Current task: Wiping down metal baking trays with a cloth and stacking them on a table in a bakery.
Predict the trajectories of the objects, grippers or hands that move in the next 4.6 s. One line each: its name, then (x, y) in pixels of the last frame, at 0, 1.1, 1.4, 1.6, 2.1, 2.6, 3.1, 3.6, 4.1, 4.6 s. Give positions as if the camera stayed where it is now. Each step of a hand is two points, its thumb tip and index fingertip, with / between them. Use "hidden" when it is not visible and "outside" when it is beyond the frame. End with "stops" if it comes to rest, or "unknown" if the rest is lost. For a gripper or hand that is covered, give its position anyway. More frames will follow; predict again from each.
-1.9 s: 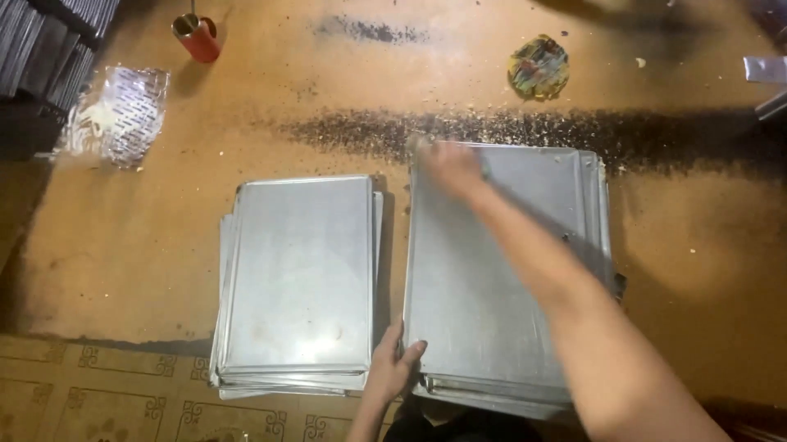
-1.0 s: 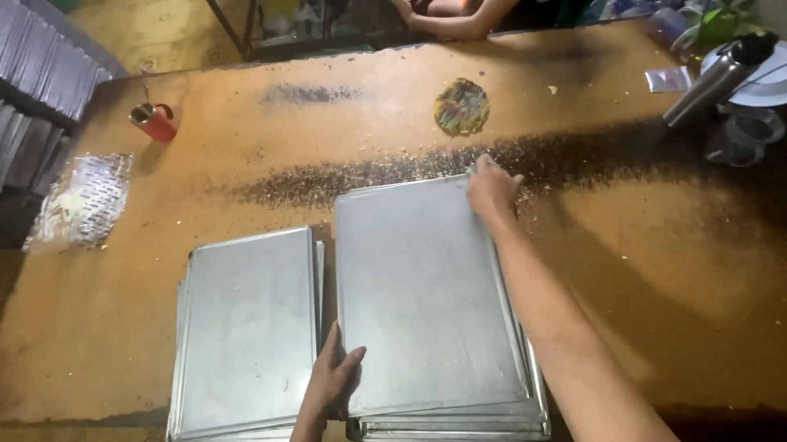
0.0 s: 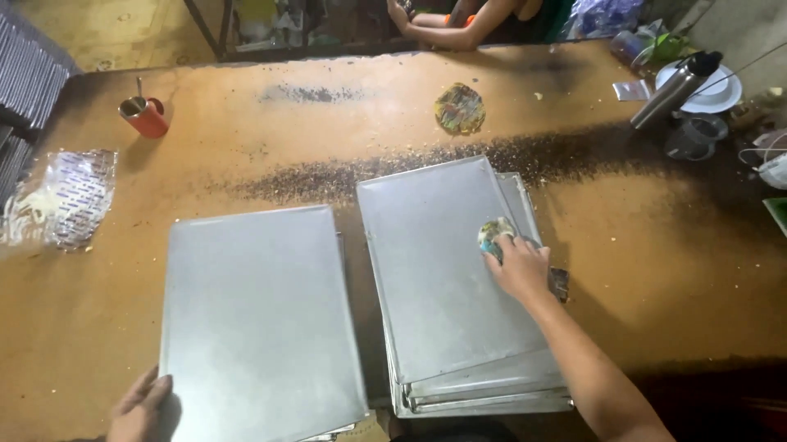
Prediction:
multicolored round rag cloth: (496, 237) (400, 328) (450, 345) (506, 330) (393, 188) (613, 231) (615, 277) stops
small dark scraper: (558, 284) (558, 284) (558, 284) (558, 284) (558, 284) (558, 284) (550, 281) (573, 247) (434, 212) (503, 252)
metal baking tray: (440, 268) (440, 268) (440, 268) (440, 268) (440, 268) (440, 268) (412, 284) (277, 331) stops
left hand: (169, 379)/(158, 368) (417, 371)/(396, 334) (434, 289)/(394, 278) (441, 299)/(412, 280) (438, 297)/(415, 279) (445, 296)/(414, 276) (340, 299)/(335, 301) (231, 335)/(202, 326) (409, 349)/(379, 319) (417, 345)/(384, 318)
right hand: (488, 257)/(499, 246) (419, 336)/(423, 340) (475, 369)/(473, 365) (536, 344)/(532, 334) (397, 192)/(395, 191) (627, 214)/(630, 214) (551, 291)/(545, 269) (579, 258)/(575, 250) (443, 214)/(437, 207) (516, 248)/(512, 249)

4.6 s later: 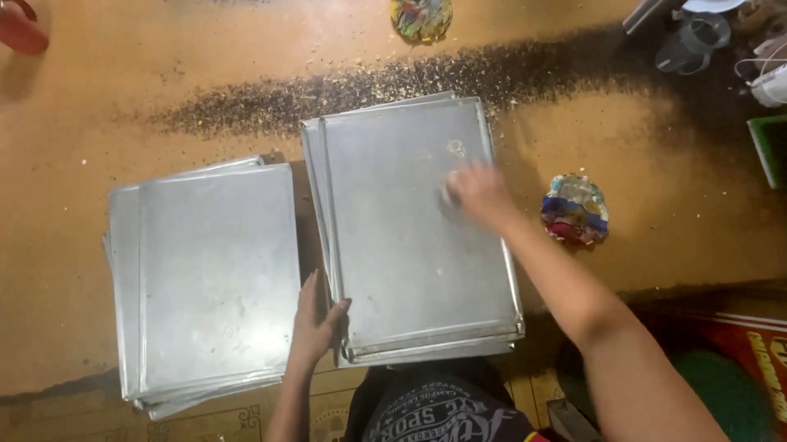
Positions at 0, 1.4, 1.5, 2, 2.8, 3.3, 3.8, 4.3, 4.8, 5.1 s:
small dark scraper: (449, 193) (491, 214) (486, 222) (390, 337) (443, 233) (388, 179) (467, 221) (416, 274) (347, 227) (458, 286)
metal baking tray: (416, 221) (417, 210) (421, 208) (217, 248) (208, 276) (208, 276) (208, 276) hidden hidden hidden
metal baking tray with a dark burn mark: hidden hidden hidden (417, 232) (417, 232) (417, 232) (433, 223) (200, 232) (204, 273) (204, 273)
left hand: (347, 300)/(315, 270) (349, 287)/(343, 286) (350, 268)/(325, 245) (69, 355)/(62, 314) (265, 328)/(253, 313) (352, 288)/(334, 277) (380, 263)/(360, 244) (85, 313)/(70, 277) (207, 303)/(179, 281) (357, 312)/(326, 272)
right hand: (464, 187)/(460, 189) (508, 236)/(493, 210) (504, 239)/(482, 213) (402, 315)/(400, 343) (452, 239)/(437, 228) (391, 181)/(390, 182) (491, 233)/(468, 212) (445, 280)/(422, 277) (359, 230)/(358, 230) (471, 289)/(459, 273)

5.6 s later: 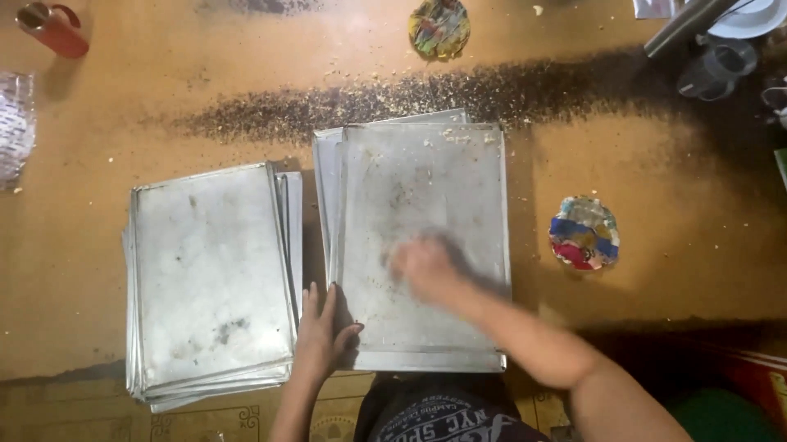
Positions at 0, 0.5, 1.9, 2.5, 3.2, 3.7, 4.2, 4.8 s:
small dark scraper: (393, 262) (500, 222) (377, 360) (387, 368) (405, 245) (362, 289) (427, 248) (492, 233)
metal baking tray with brown stains: (422, 237) (419, 248) (149, 259) (196, 283) (196, 283) (196, 283) (196, 283) hidden
metal baking tray: hidden hidden (390, 258) (390, 258) (379, 226) (384, 245) (379, 248) (140, 257)
left hand: (360, 328)/(330, 283) (380, 275)/(367, 267) (39, 332)/(30, 282) (317, 334)/(286, 289) (327, 330)/(303, 292) (317, 343)/(299, 298) (309, 319)/(293, 296) (53, 340)/(57, 304)
right hand: (407, 272)/(395, 276) (517, 249)/(500, 227) (377, 360)/(367, 364) (385, 372)/(372, 353) (403, 246)/(401, 249) (354, 286)/(372, 304) (452, 270)/(430, 249) (504, 262)/(487, 225)

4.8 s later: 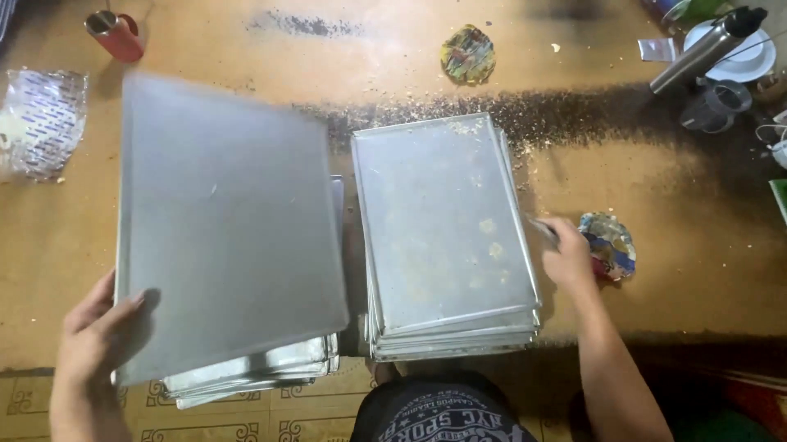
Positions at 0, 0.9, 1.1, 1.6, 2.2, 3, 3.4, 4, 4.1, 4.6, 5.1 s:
small dark scraper: (542, 228) (466, 130) (449, 311) (420, 306) (396, 202) (501, 168) (482, 253) (412, 298) (466, 338) (415, 249) (451, 270)
metal baking tray: (228, 227) (249, 255) (249, 255) (249, 255) (249, 255) (249, 255) hidden hidden hidden hidden hidden
metal baking tray: (440, 221) (440, 221) (440, 221) (440, 221) (440, 221) (388, 163) (252, 262) (262, 262) stops
left hand: (149, 296)/(148, 266) (388, 299)/(361, 267) (386, 301)/(362, 266) (379, 305)/(362, 273) (372, 293)/(358, 280) (346, 220)/(335, 174) (179, 302)/(156, 279) (380, 309)/(367, 277) (385, 300)/(377, 271) (384, 299)/(374, 267) (386, 296)/(374, 263)
right hand: (554, 255)/(537, 221) (488, 138)/(460, 132) (458, 318)/(445, 309) (421, 309)/(433, 312) (401, 202)/(402, 203) (507, 176)/(492, 160) (493, 265)/(477, 253) (422, 299)/(405, 294) (471, 344)/(454, 331) (424, 253)/(414, 254) (468, 270)/(448, 273)

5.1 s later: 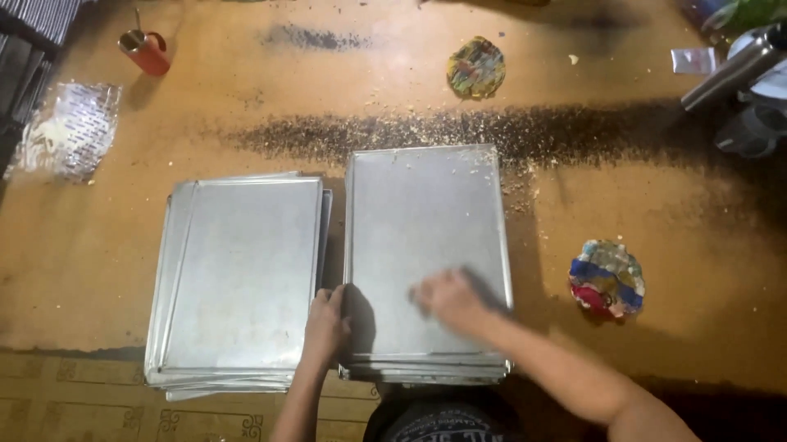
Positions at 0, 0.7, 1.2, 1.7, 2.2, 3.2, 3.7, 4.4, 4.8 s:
small dark scraper: (418, 296) (465, 172) (375, 287) (428, 368) (382, 273) (480, 233) (372, 190) (429, 206) (416, 190)
metal baking tray: (427, 249) (455, 181) (208, 267) (224, 269) (224, 269) (224, 269) hidden hidden hidden
metal baking tray: hidden (413, 263) (413, 263) (413, 263) (413, 263) (314, 226) (237, 270) stops
left hand: (346, 319)/(338, 284) (402, 221)/(400, 182) (126, 302)/(127, 277) (229, 337)/(217, 312) (349, 308)/(336, 305) (225, 299)/(221, 249) (261, 313)/(264, 272) (345, 339)/(328, 310) (346, 341)/(331, 312)
right hand: (435, 297)/(415, 299) (473, 186)/(458, 165) (372, 288)/(380, 293) (431, 379)/(417, 364) (397, 279)/(386, 280) (470, 239)/(460, 225) (388, 197)/(377, 192) (430, 202)/(433, 219) (425, 188)/(423, 186)

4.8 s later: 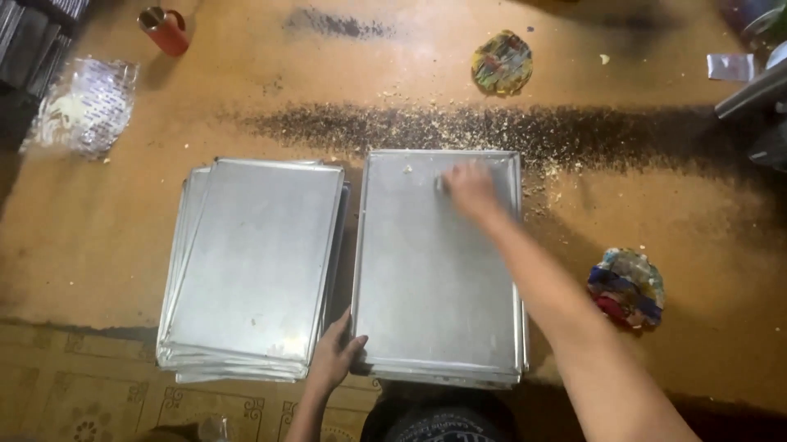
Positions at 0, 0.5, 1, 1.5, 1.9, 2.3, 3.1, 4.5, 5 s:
small dark scraper: (441, 185) (410, 162) (511, 195) (518, 179) (465, 292) (400, 183) (422, 309) (473, 208) (413, 335)
metal baking tray: (438, 260) (438, 260) (438, 264) (435, 177) (230, 258) (245, 266) (245, 266) (245, 266) hidden
metal baking tray: hidden hidden hidden (449, 255) (449, 255) (449, 255) (449, 255) (370, 221) (229, 255)
left hand: (365, 336)/(349, 306) (357, 337)/(345, 317) (372, 338)/(362, 328) (369, 246)/(378, 190) (134, 321)/(127, 293) (334, 306)/(326, 270) (365, 327)/(361, 292) (322, 263)/(306, 229) (245, 303)/(234, 265)
right hand: (451, 184)/(448, 182) (413, 165)/(412, 163) (521, 209)/(507, 200) (517, 197)/(506, 175) (480, 311)/(464, 289) (409, 185)/(407, 182) (436, 312)/(433, 322) (481, 219)/(467, 209) (413, 329)/(404, 337)

